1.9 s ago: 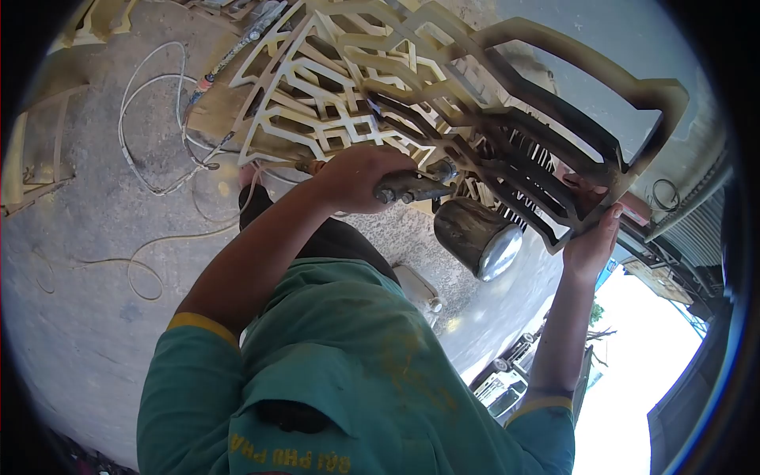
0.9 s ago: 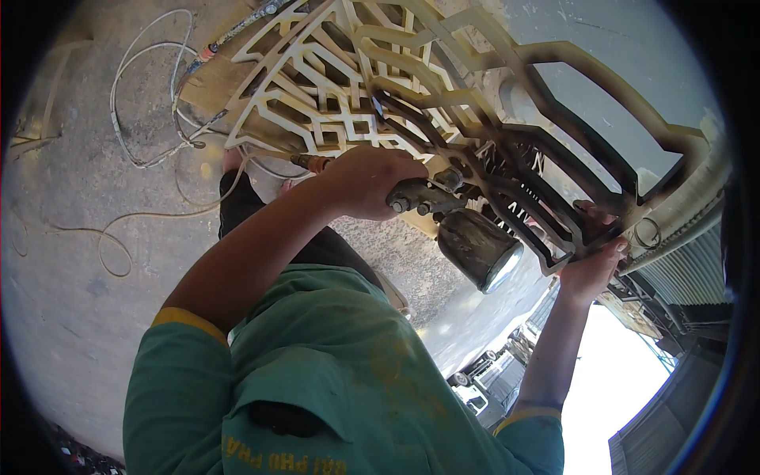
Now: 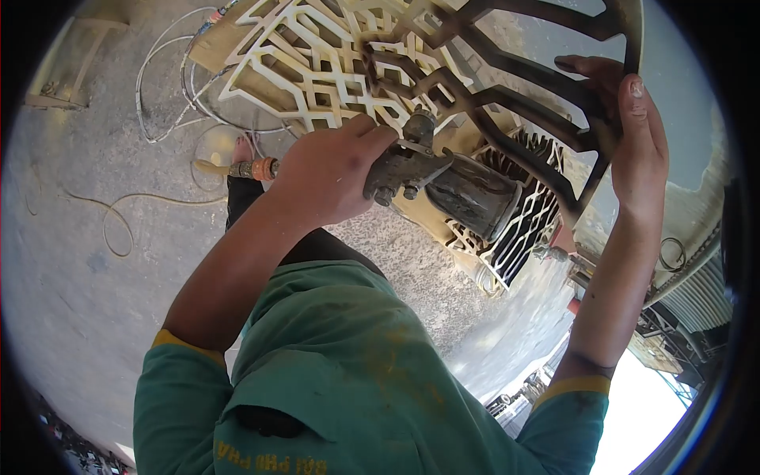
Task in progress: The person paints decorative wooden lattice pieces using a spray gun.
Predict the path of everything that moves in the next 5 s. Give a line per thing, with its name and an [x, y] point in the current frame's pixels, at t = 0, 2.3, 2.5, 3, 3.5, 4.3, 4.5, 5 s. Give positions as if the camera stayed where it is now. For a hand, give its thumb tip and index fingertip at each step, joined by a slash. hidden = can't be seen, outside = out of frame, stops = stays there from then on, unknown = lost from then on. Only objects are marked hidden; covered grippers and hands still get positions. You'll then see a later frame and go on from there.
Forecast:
metal spray gun with paint cup: [427, 176] [430, 192] [448, 260] [451, 278] [464, 259] [456, 257] [451, 265] [361, 270]
partly dark-painted wooden lattice panel: [487, 65] [516, 84] [552, 98] [513, 89] [507, 65] [500, 62] stops
left hand: [357, 193]/[386, 140] [348, 227]/[390, 155] [376, 261]/[415, 213] [387, 279]/[413, 234] [410, 289]/[417, 204] [393, 283]/[407, 207] [386, 292]/[402, 212] [323, 306]/[319, 242]
right hand: [634, 69]/[582, 58] [633, 7]/[604, 34] unknown

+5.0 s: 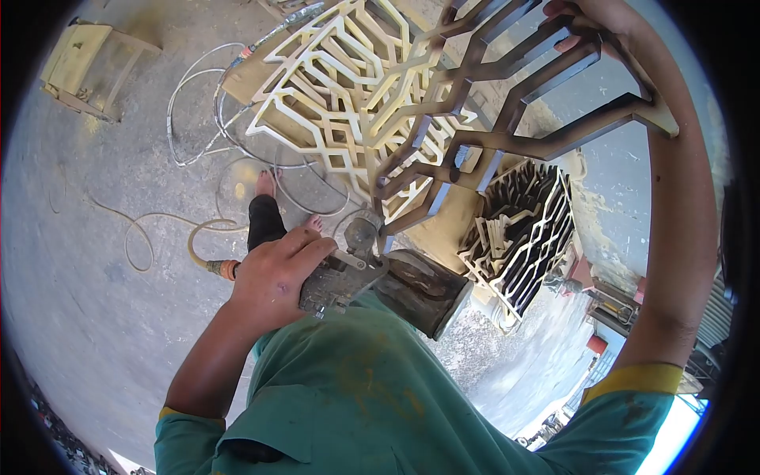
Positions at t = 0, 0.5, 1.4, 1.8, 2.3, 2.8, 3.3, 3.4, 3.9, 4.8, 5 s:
metal spray gun with paint cup: [366, 273] [415, 180] [418, 172] [414, 179] [413, 176] [419, 173] [420, 171] [417, 174] [386, 203] [372, 245] [375, 255]
partly dark-painted wooden lattice panel: [481, 89] [476, 79] [479, 82] [476, 84] [474, 88] [474, 87] [475, 86] [475, 86] [475, 135] [488, 167] [495, 172]
left hand: [330, 305]/[329, 245] [353, 216]/[360, 137] [364, 209]/[364, 132] [361, 208]/[365, 138] [359, 198]/[362, 133] [360, 194]/[364, 127] [355, 184]/[370, 127] [352, 184]/[369, 127] [327, 208]/[358, 163] [326, 253]/[355, 217] [326, 259]/[357, 224]
right hand: outside/[553, 9] outside/[550, 8] outside/[562, 18] outside/[555, 16] outside/[555, 17] outside/[556, 16] outside/[555, 17] outside/[554, 15] [591, 165]/[582, 147] [596, 204]/[593, 178] [612, 225]/[612, 197]

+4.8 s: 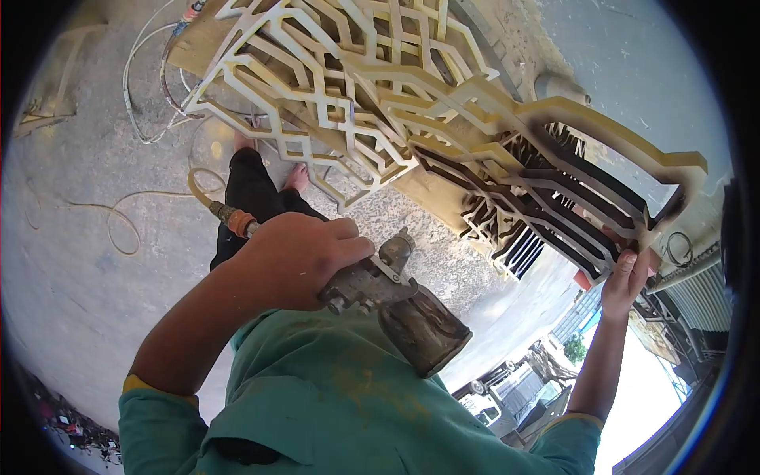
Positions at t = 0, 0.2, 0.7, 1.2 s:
metal spray gun with paint cup: [386, 291] [389, 300] [433, 309] [444, 267]
partly dark-painted wooden lattice panel: [520, 166] [527, 174] [526, 239] [499, 247]
left hand: [332, 301]/[363, 254] [333, 306]/[366, 262] [390, 307]/[419, 272] [407, 262]/[430, 241]
right hand: [630, 259]/[633, 218] [636, 282]/[644, 242] [581, 324]/[578, 308] [553, 319]/[548, 306]

